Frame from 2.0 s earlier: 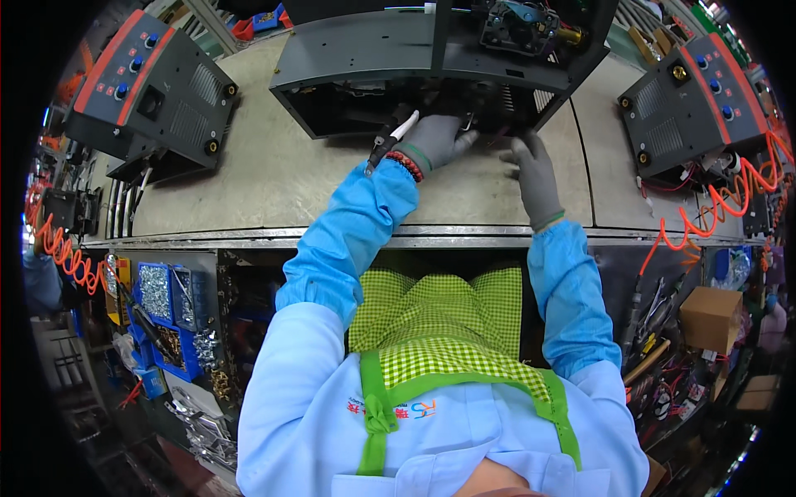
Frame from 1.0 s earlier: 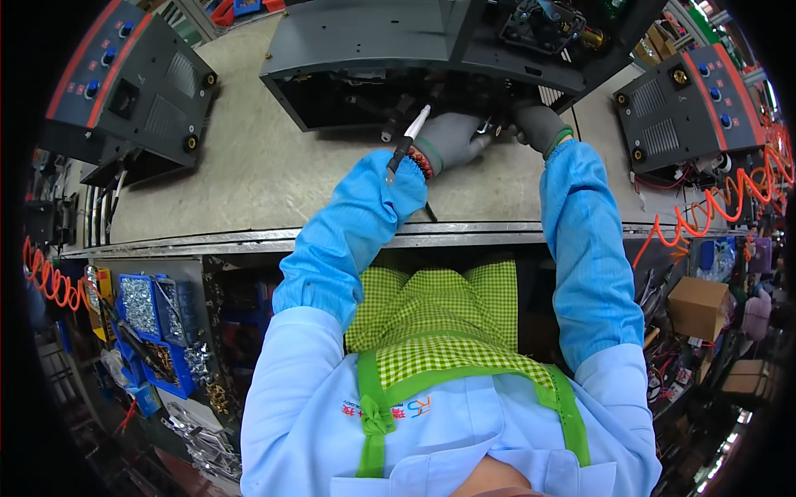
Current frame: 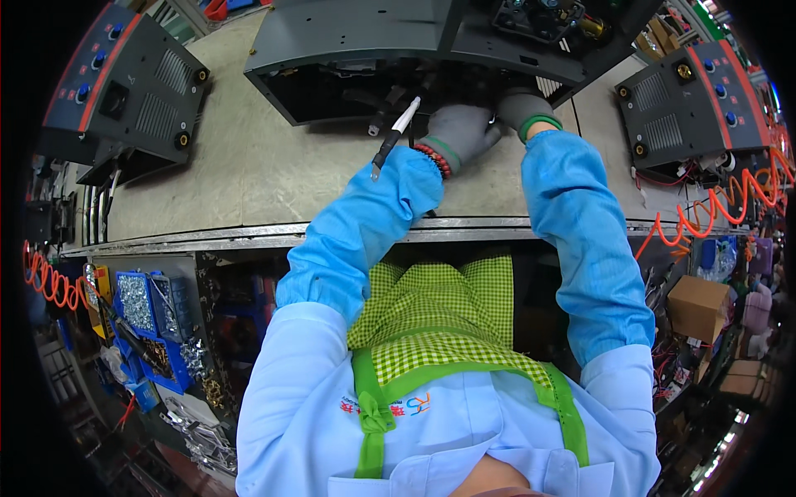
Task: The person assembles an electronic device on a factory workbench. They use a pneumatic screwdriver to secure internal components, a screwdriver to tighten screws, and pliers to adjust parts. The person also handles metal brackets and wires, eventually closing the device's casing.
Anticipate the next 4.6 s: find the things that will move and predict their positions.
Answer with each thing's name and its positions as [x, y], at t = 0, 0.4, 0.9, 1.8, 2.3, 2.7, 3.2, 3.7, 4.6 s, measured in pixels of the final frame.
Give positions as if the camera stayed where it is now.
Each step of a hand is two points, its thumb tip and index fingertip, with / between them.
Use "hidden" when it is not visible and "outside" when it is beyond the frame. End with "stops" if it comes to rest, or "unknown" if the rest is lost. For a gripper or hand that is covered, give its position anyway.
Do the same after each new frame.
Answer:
left hand: [498, 129]/[481, 125] [514, 120]/[501, 113] [523, 116]/[513, 115] [513, 114]/[507, 112] [512, 126]/[508, 131] [521, 105]/[514, 91] [511, 109]/[499, 110] [507, 110]/[497, 98] [500, 114]/[485, 108]
right hand: [496, 96]/[499, 93] [528, 140]/[527, 134] [543, 136]/[552, 113] [516, 135]/[543, 103] [505, 151]/[489, 130] [521, 141]/[526, 132] [515, 137]/[524, 135] stops

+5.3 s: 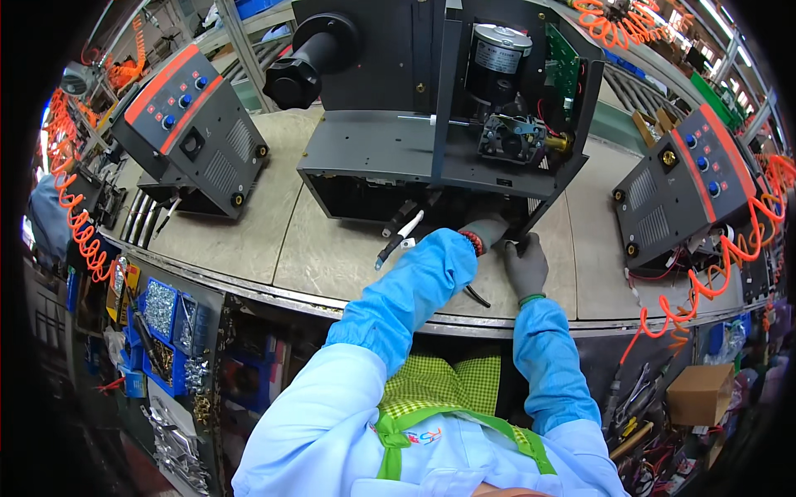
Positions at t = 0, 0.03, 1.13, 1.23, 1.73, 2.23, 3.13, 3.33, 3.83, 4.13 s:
left hand: [515, 222]/[505, 209] [515, 221]/[505, 208] [505, 219]/[499, 210] [517, 223]/[509, 214] [495, 281]/[495, 259] [231, 371]/[225, 360] [183, 402]/[179, 395] [195, 424]/[193, 420] [200, 418]/[195, 418] [192, 340]/[201, 324]
right hand: [510, 245]/[522, 241] [510, 245]/[523, 241] [508, 243]/[520, 239] [512, 245]/[524, 242] [533, 246]/[533, 240] [306, 450]/[304, 439] [288, 443]/[293, 427] [374, 402]/[381, 380] [427, 396]/[433, 374] [547, 358]/[554, 338]

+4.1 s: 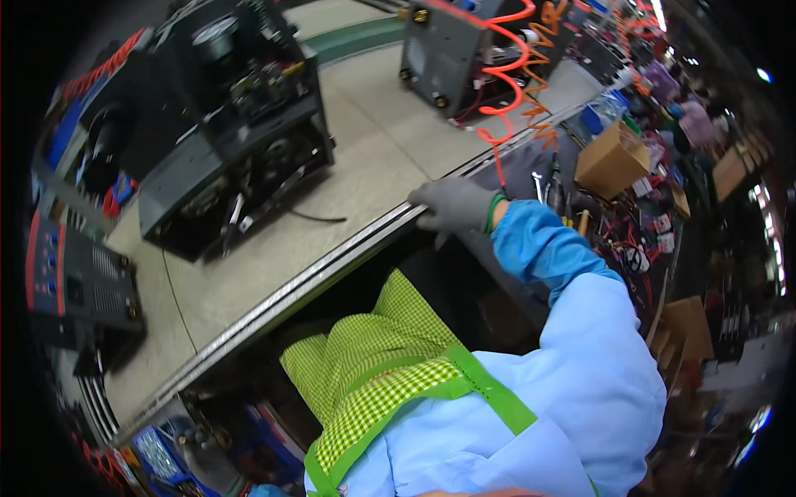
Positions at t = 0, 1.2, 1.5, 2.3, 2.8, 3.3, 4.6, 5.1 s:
grey pneumatic screwdriver: hidden [509, 174] [403, 257] [360, 306] [342, 295] [307, 285] [279, 266] [265, 268]
brass screw: hidden hidden [296, 242] [278, 252] [273, 242] [245, 227] hidden hidden
left hand: [184, 448]/[180, 430] [321, 228]/[333, 230] [284, 225]/[307, 226] [237, 263]/[228, 254] [244, 223]/[235, 225] [247, 199]/[246, 204] [240, 193]/[240, 192] [244, 205]/[237, 193]
right hand: [426, 225]/[420, 207] [530, 190]/[520, 162] [432, 282]/[434, 265] [378, 314]/[374, 326] [362, 298]/[359, 312] [327, 285]/[321, 298] [294, 264]/[289, 276] [281, 257]/[271, 278]

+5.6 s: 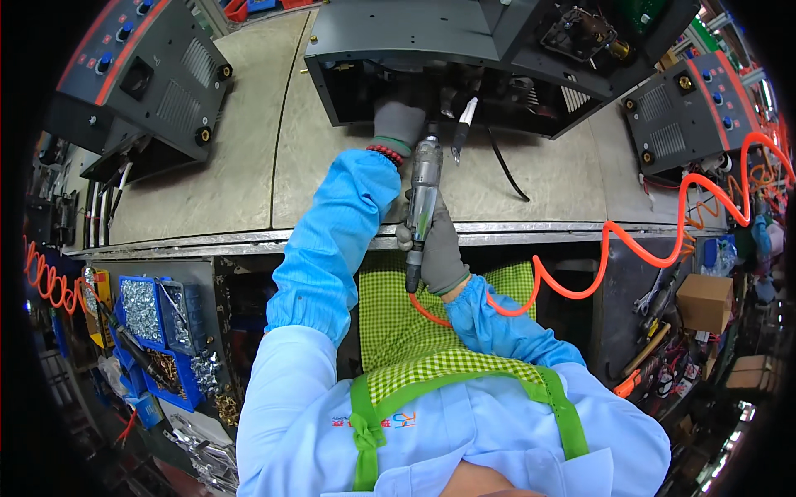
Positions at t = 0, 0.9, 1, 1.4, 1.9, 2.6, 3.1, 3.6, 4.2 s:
grey pneumatic screwdriver: [424, 193] [400, 185] [427, 190] [452, 187] [452, 175] [462, 185] [470, 255] [493, 278] [488, 290]
left hand: [419, 98]/[421, 72] [418, 123]/[432, 110] [420, 120]/[428, 109] [421, 114]/[415, 115] [410, 109]/[393, 110] [193, 350]/[182, 343] [209, 417]/[205, 409] [205, 378]/[197, 368] [299, 252]/[298, 235]
right hand: [436, 193]/[409, 196] [436, 175]/[382, 192] [467, 178]/[410, 192] [463, 185]/[434, 191] [465, 175]/[433, 186] [479, 158]/[441, 168] [485, 259]/[459, 259] [493, 282]/[477, 277] [492, 333]/[471, 295]

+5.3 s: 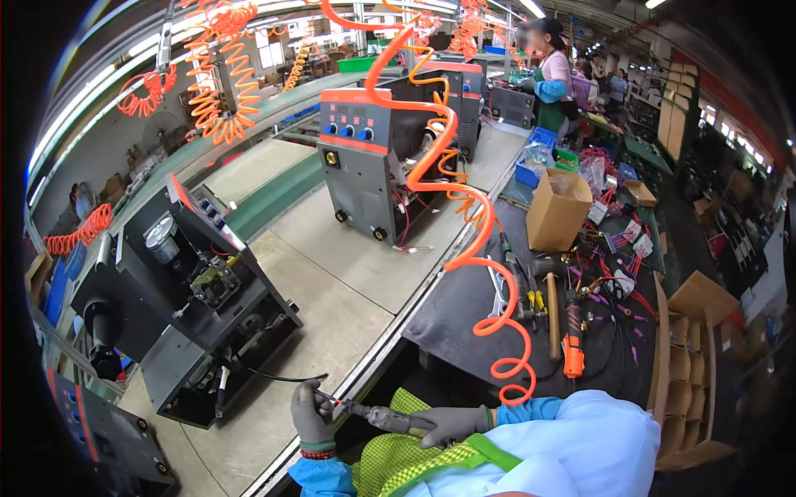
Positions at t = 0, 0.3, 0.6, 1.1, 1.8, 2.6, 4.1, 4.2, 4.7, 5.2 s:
grey pneumatic screwdriver: [398, 421] [403, 417] [413, 390] [414, 386] [405, 395] [391, 391] [315, 399] [312, 399] [304, 397] [287, 391]
brass screw: [312, 390] [326, 384] [341, 334] [345, 328] [334, 342] [348, 330] [274, 340] [274, 338] [272, 339] hidden
thin black hose: [286, 379] [286, 379] [286, 379] [308, 391] hidden hidden hidden hidden hidden hidden
left hand: [302, 384]/[317, 385] [312, 374]/[325, 377] [312, 341]/[296, 323] [306, 372]/[289, 372] [287, 384]/[274, 381] [278, 314]/[276, 314] [273, 336]/[282, 337] [275, 337]/[283, 339] [284, 348]/[284, 344] [260, 344]/[256, 334]
right hand: [423, 447]/[407, 434] [423, 445]/[412, 435] [423, 417]/[415, 408] [419, 409]/[414, 402] [411, 417]/[408, 410] [422, 405]/[416, 400] [365, 409]/[360, 407] [363, 407]/[357, 405] [351, 400]/[346, 406] [323, 407]/[325, 409]

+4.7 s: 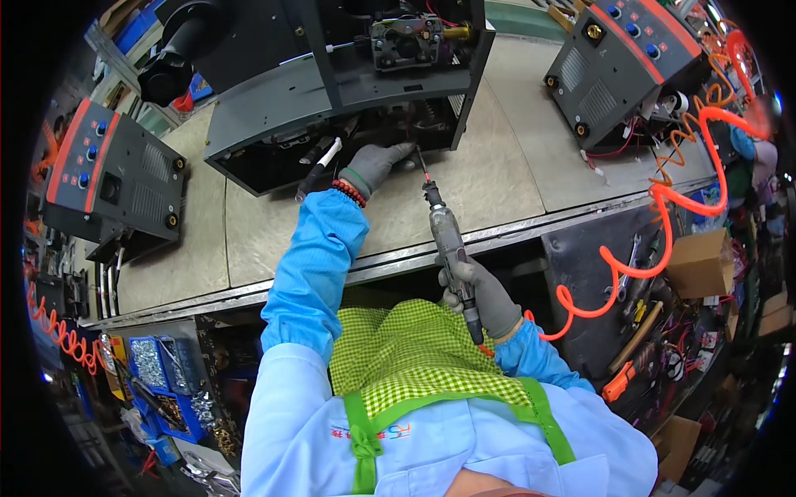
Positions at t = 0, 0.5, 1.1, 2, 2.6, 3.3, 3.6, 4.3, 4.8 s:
grey pneumatic screwdriver: [451, 253] [427, 235] [427, 233] [415, 234] [560, 279] hidden hidden [618, 286] [618, 286]
black pneumatic socket driver: [151, 398] [151, 398] [151, 398] [151, 398] hidden hidden hidden [173, 263] [424, 267]
left hand: [406, 157]/[406, 152] [387, 138]/[388, 124] [392, 135]/[388, 122] [401, 117]/[392, 104] [377, 264]/[375, 239] [167, 396]/[159, 397] [155, 337]/[144, 337] [242, 299]/[225, 266] [399, 267]/[400, 241]
right hand: [457, 266]/[440, 264] [421, 253]/[415, 252] [423, 244]/[414, 244] [426, 227]/[401, 241] [569, 282]/[556, 262] [555, 247]/[558, 236] [513, 251]/[503, 235] [222, 369]/[167, 270] [396, 285]/[372, 274]

